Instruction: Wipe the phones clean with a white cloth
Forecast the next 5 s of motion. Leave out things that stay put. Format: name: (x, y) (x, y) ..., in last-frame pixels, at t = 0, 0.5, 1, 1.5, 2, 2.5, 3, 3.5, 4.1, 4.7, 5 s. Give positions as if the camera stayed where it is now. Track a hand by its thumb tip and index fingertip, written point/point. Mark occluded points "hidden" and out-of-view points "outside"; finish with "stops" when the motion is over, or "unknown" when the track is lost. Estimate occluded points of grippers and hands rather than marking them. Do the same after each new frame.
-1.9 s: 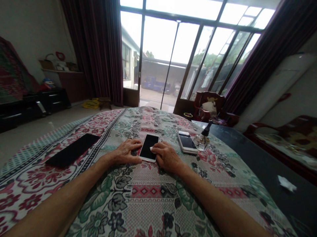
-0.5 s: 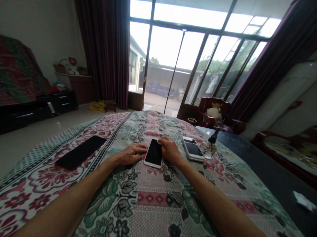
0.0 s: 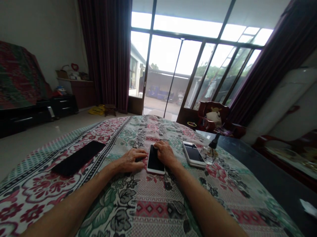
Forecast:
small white wiping cloth: (155, 146) (153, 147) (153, 148) (153, 149) (150, 153) (147, 166) (159, 157) (150, 165) (146, 166) (149, 169) (155, 156)
left hand: (144, 165)/(149, 158) (147, 172)/(150, 158) (147, 172)/(149, 156) (147, 173)/(151, 156) (147, 172)/(151, 157) (146, 172)/(150, 157) stops
right hand: (159, 149)/(152, 148) (157, 149)/(151, 148) (155, 172)/(146, 171) (159, 153)/(151, 152) (158, 156)/(148, 155) (154, 172)/(145, 171) (166, 161)/(157, 161) (157, 168)/(150, 170) (153, 171)/(145, 172) (153, 171)/(146, 171) (161, 162)/(152, 160)

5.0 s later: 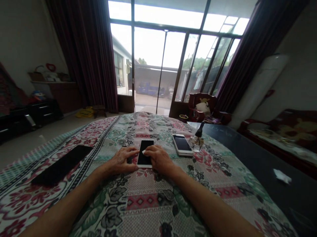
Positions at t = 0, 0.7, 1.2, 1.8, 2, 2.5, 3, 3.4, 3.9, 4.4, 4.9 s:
small white wiping cloth: (144, 152) (140, 155) (142, 156) (144, 156) (140, 159) (147, 151) (147, 151) (141, 152) (154, 148) (156, 146) (158, 156)
left hand: (135, 168)/(140, 153) (136, 168)/(141, 153) (143, 165)/(141, 147) (136, 170)/(143, 148) (138, 171)/(141, 149) (140, 171)/(142, 148) (140, 171)/(142, 148) (140, 171)/(143, 148) (139, 169)/(142, 148) (137, 165)/(138, 147) (136, 165)/(138, 148)
right hand: (151, 157)/(142, 156) (149, 160)/(139, 160) (149, 162)/(140, 160) (148, 160)/(143, 160) (143, 164)/(139, 165) (149, 156)/(145, 154) (150, 153)/(145, 153) (145, 159)/(140, 157) (158, 151)/(151, 151) (160, 151)/(154, 151) (163, 159)/(155, 158)

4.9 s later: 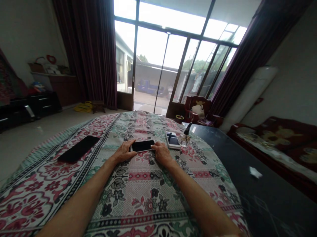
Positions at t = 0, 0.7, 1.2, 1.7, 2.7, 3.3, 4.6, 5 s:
small white wiping cloth: (153, 147) (148, 143) (150, 145) (137, 146) (141, 145) (146, 142) (140, 148) (144, 138)
right hand: (156, 149)/(150, 148) (150, 145)/(146, 144) (153, 148)/(148, 147) (137, 151)/(136, 149) (141, 148)/(138, 146) (148, 143)/(145, 141) (142, 150)/(139, 149) (146, 139)/(143, 140)

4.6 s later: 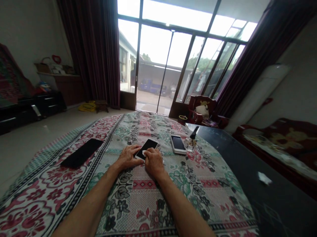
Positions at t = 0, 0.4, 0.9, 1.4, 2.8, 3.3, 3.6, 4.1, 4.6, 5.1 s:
small white wiping cloth: (144, 153) (148, 142) (142, 149) (146, 142) (147, 148) (150, 140) (150, 140) (151, 148) (149, 150) (147, 141)
right hand: (147, 156)/(143, 154) (150, 143)/(147, 144) (145, 151)/(141, 151) (149, 144)/(145, 144) (151, 150)/(146, 149) (152, 141)/(148, 142) (153, 141)/(149, 141) (154, 150)/(149, 150) (151, 151)/(147, 152) (149, 143)/(146, 144)

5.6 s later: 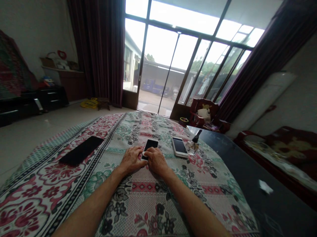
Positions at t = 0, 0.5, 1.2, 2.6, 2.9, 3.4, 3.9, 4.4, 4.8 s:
small white wiping cloth: (144, 153) (150, 139) (145, 154) (145, 158) (152, 151) (155, 140) (148, 158) (150, 148) (151, 150)
right hand: (148, 156)/(143, 156) (153, 141)/(149, 141) (150, 157)/(144, 156) (149, 164)/(144, 163) (156, 153)/(150, 153) (157, 142)/(152, 141) (154, 163)/(148, 164) (156, 151)/(152, 150) (153, 155)/(151, 154)

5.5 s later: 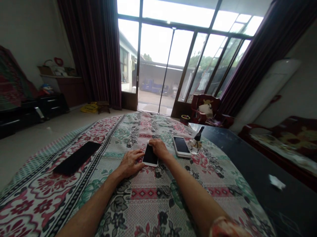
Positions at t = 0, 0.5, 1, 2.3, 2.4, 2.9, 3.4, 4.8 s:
small white wiping cloth: (149, 143) (144, 151) (143, 157) (145, 151) (145, 157) (153, 143) (153, 142) (143, 153)
left hand: (143, 164)/(146, 155) (143, 164)/(145, 154) (142, 164)/(144, 154) (143, 163)/(145, 156) (143, 163)/(144, 156) (144, 162)/(148, 157) (145, 163)/(147, 155) (142, 156)/(144, 156)
right hand: (153, 145)/(149, 148) (148, 156)/(142, 156) (147, 163)/(141, 163) (150, 158)/(142, 157) (149, 161)/(142, 160) (157, 146)/(151, 146) (156, 144)/(150, 143) (146, 157)/(142, 158)

